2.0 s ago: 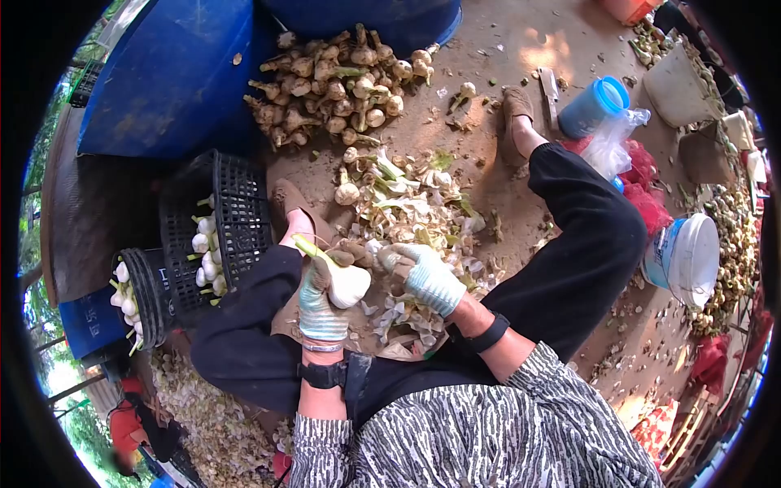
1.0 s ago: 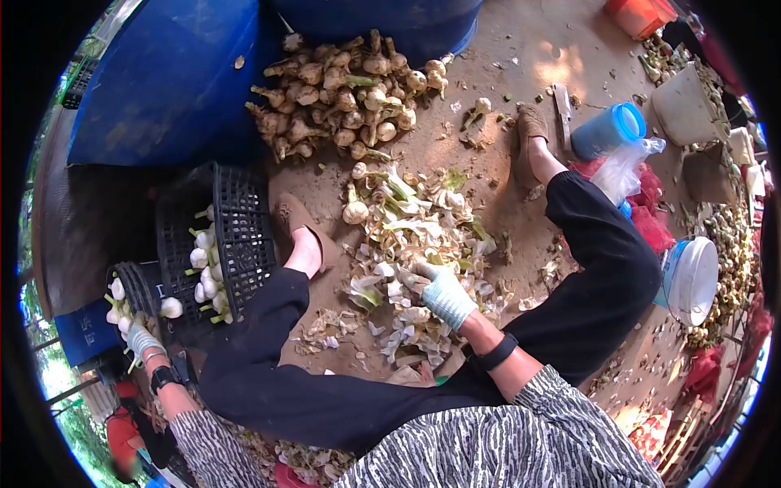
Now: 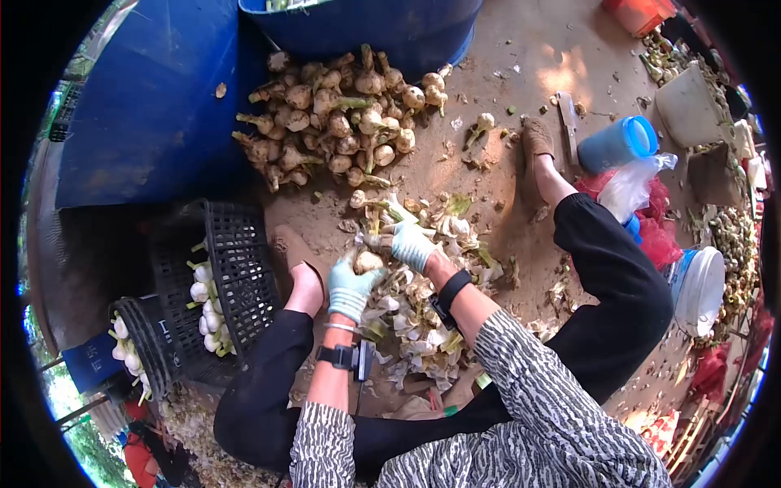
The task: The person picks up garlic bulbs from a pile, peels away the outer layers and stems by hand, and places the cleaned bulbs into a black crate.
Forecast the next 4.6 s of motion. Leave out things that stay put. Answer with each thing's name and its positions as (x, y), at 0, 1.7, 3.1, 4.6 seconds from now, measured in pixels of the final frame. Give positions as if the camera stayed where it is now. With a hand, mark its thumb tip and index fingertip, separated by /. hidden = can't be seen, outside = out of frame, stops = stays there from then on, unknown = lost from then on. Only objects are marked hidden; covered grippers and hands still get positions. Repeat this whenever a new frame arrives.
garlic bulb with stem: (367, 262) (387, 372) (155, 382) hidden
left hand: (384, 270)/(365, 252) (378, 352)/(384, 334) (127, 390)/(122, 377) (431, 385)/(407, 353)
right hand: (371, 239)/(376, 237) (435, 422)/(425, 421) (423, 354)/(425, 327) (427, 349)/(422, 343)

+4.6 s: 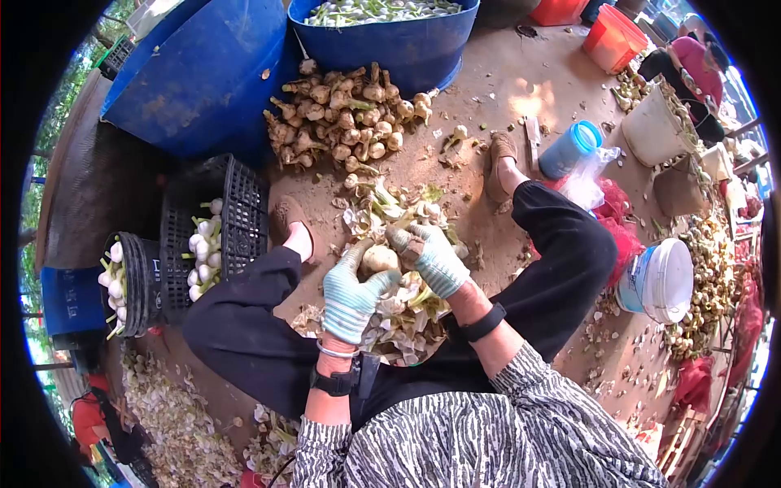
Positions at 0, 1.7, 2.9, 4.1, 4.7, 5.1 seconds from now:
garlic bulb with stem: (379, 260) (370, 238) (363, 226) outside hidden hidden
left hand: (395, 273)/(377, 246) (351, 220)/(369, 226) (337, 213)/(357, 213) (398, 80)/(389, 75) (396, 168)/(388, 170) (407, 230)/(404, 222)
right hand: (393, 237)/(390, 242) (436, 252)/(424, 245) (408, 265)/(404, 248) (408, 232)/(410, 238) (428, 219)/(432, 220) (421, 229)/(425, 223)

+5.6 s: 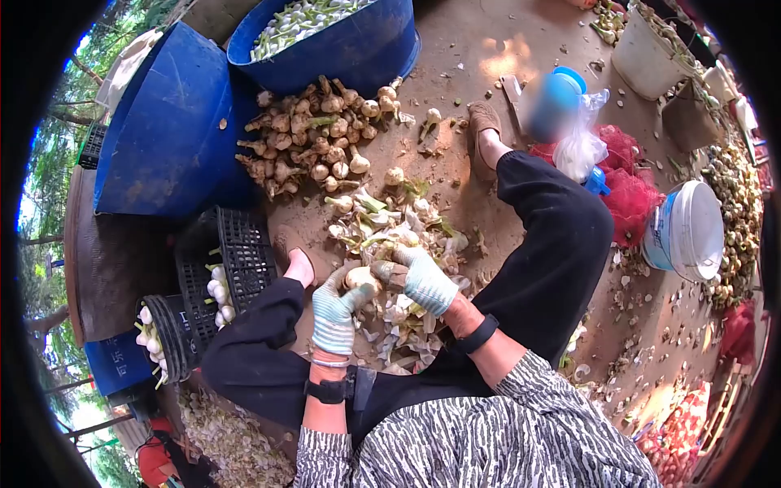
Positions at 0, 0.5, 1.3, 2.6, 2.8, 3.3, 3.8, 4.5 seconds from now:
garlic bulb with stem: (394, 176) (394, 176) (394, 176) (395, 177) (395, 178) (396, 215) (369, 263) (360, 290)
left hand: (363, 286)/(361, 271) (366, 289)/(351, 263) (372, 261)/(368, 251) (393, 181)/(400, 160) (394, 189)/(395, 174) (393, 228)/(388, 208) (387, 282)/(361, 245) (377, 301)/(351, 268)
right hand: (377, 268)/(374, 266) (376, 268)/(372, 268) (386, 276)/(388, 269) (411, 208)/(413, 207) (413, 216)/(414, 216) (407, 222)/(399, 216) (376, 241)/(373, 251) (370, 270)/(370, 282)

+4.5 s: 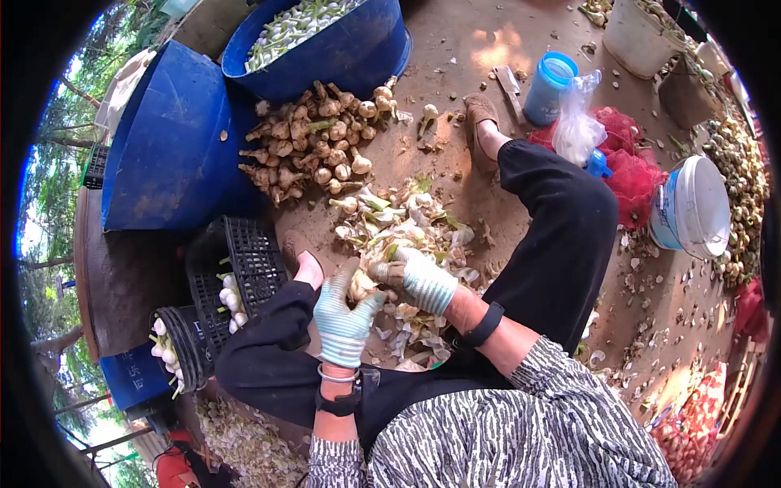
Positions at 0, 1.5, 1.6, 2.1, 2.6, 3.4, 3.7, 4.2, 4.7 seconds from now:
garlic bulb with stem: (364, 284) (345, 279) (343, 275) (310, 290) (334, 321) (337, 327) (326, 325) (322, 327) (183, 375)
left hand: (382, 295)/(355, 264) (353, 266)/(345, 255) (358, 272)/(347, 257) (278, 283)/(300, 273) (316, 307)/(325, 303) (290, 327)/(314, 319) (282, 320)/(305, 310) (283, 314)/(304, 305) (158, 375)/(166, 357)
right hand: (374, 265)/(374, 277) (374, 282)/(366, 276) (372, 280)/(365, 277) (411, 287)/(405, 269) (344, 325)/(358, 304) (374, 311)/(376, 301) (380, 322)/(380, 316) (342, 334)/(340, 316) (397, 319)/(392, 310)

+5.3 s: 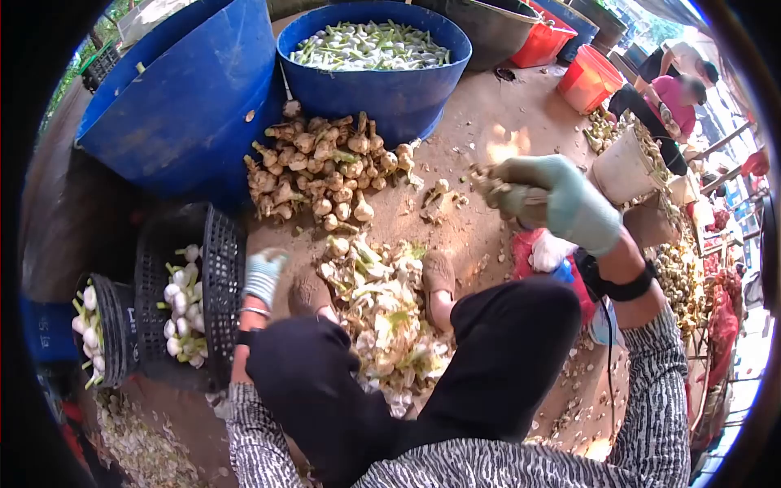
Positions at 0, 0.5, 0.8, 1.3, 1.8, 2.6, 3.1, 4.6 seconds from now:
left hand: (283, 258)/(281, 255) (347, 223)/(341, 224) (362, 209)/(359, 207) (380, 224)/(371, 209) (364, 203)/(365, 209) (364, 203)/(364, 198) (357, 196)/(358, 197) outside/(336, 4)
right hand: (498, 205)/(484, 197) (363, 213)/(358, 205) (368, 212)/(366, 201) (379, 204)/(378, 214) (379, 204)/(374, 209) (382, 212)/(377, 215) (389, 218)/(383, 209) (434, 195)/(435, 189)

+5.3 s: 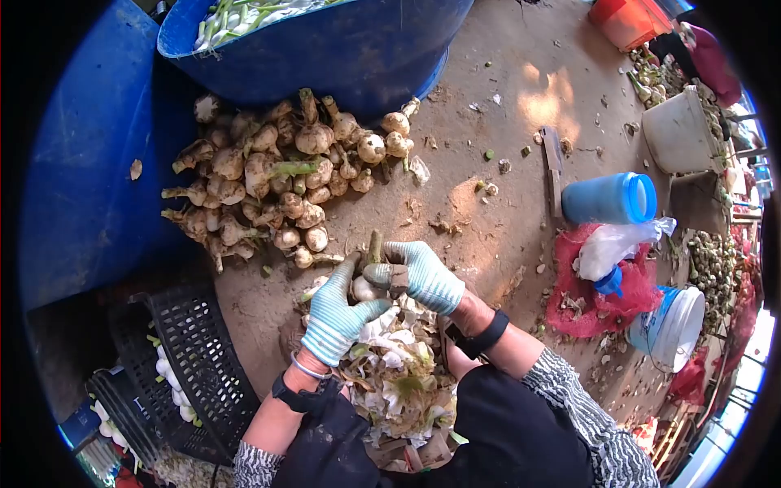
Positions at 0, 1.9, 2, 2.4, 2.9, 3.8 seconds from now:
garlic bulb with stem: (366, 287) (328, 263) (332, 259) (283, 241) (137, 54) hidden
garlic bulb with stem: (398, 145) (398, 145) (398, 145) (398, 145) (398, 145) (376, 287)
left hand: (386, 304)/(360, 258) (330, 260)/(335, 247) (336, 257)/(342, 245) (263, 221)/(291, 219) (124, 88)/(140, 70) (389, 313)/(374, 290)
right hand: (371, 269)/(366, 268) (368, 264)/(364, 261) (369, 265)/(362, 261) (393, 258)/(381, 252) (409, 204)/(407, 166) (372, 289)/(379, 272)

